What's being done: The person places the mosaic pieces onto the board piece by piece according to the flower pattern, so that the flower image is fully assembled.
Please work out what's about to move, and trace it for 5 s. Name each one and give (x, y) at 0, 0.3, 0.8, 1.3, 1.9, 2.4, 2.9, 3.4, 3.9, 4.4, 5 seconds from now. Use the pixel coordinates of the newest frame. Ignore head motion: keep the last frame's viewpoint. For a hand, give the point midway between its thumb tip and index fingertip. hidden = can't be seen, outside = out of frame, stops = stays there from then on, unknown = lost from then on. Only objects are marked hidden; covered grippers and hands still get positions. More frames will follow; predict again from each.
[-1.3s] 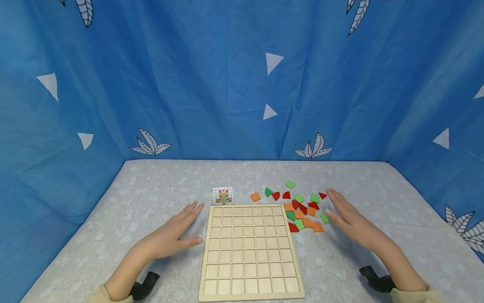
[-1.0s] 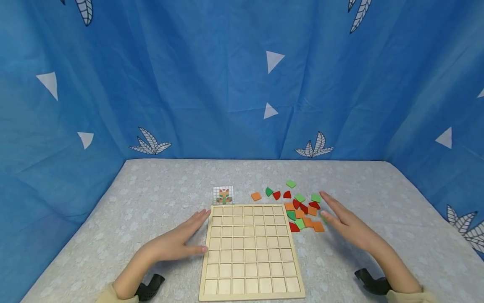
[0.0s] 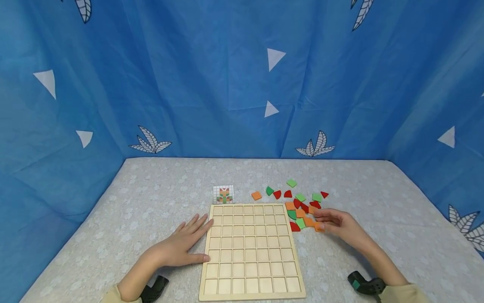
orange square tile: (318, 226) (318, 226) (319, 226) (320, 225) (320, 221) (300, 210) (268, 212) (248, 212) (240, 216) (238, 219) (238, 220)
right hand: (317, 221) (320, 224) (321, 227) (323, 226) (323, 220) (304, 209) (271, 212) (250, 212) (241, 215) stops

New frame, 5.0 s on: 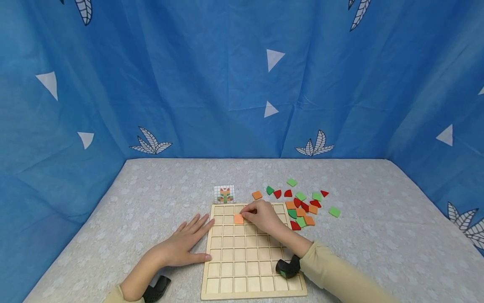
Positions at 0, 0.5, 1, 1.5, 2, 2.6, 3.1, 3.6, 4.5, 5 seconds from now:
orange square tile: (239, 219) (239, 219) (239, 219) (239, 219) (239, 224) (239, 229) stops
right hand: (240, 216) (239, 216) (240, 216) (239, 217) (239, 223) (238, 228) (240, 225) (273, 212) (312, 217) (310, 221)

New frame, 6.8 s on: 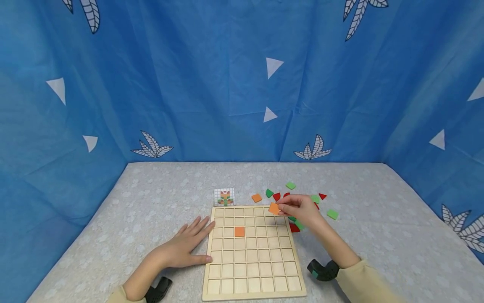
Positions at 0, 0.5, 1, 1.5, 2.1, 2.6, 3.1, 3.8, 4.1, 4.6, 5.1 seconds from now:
orange square tile: (275, 209) (256, 217) (252, 227) (251, 231) stops
right hand: (279, 208) (258, 217) (253, 225) (250, 229) (251, 228) (281, 209) (302, 210) (301, 215) (302, 216) (303, 215) (304, 211)

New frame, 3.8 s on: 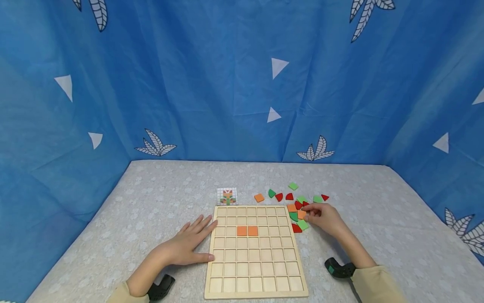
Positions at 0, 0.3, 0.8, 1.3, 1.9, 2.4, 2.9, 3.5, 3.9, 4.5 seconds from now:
orange square tile: (302, 215) (303, 215) (303, 217) (303, 214) (298, 213) (283, 218) (270, 223) (268, 227) (266, 230) (264, 231)
right hand: (304, 215) (305, 216) (306, 215) (306, 212) (302, 211) (285, 217) (272, 221) (269, 225) (267, 228) (266, 230)

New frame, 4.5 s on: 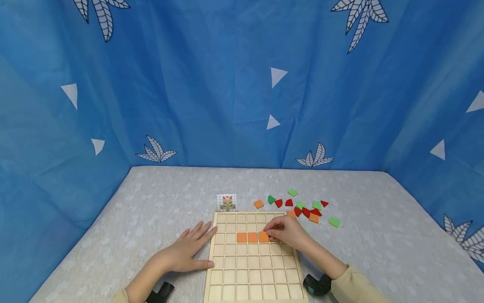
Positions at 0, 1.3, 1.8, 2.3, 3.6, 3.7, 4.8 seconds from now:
right hand: (265, 235) (268, 226) (299, 208) (305, 216) (295, 240) stops

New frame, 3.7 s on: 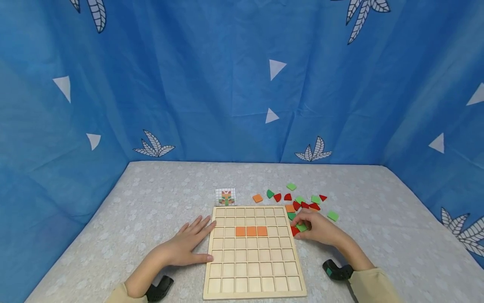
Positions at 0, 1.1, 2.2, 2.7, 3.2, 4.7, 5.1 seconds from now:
red quarter-circle tile: (295, 231) (299, 229) (272, 206) (248, 213) (240, 218) stops
right hand: (293, 235) (296, 233) (271, 205) (246, 212) (239, 217) stops

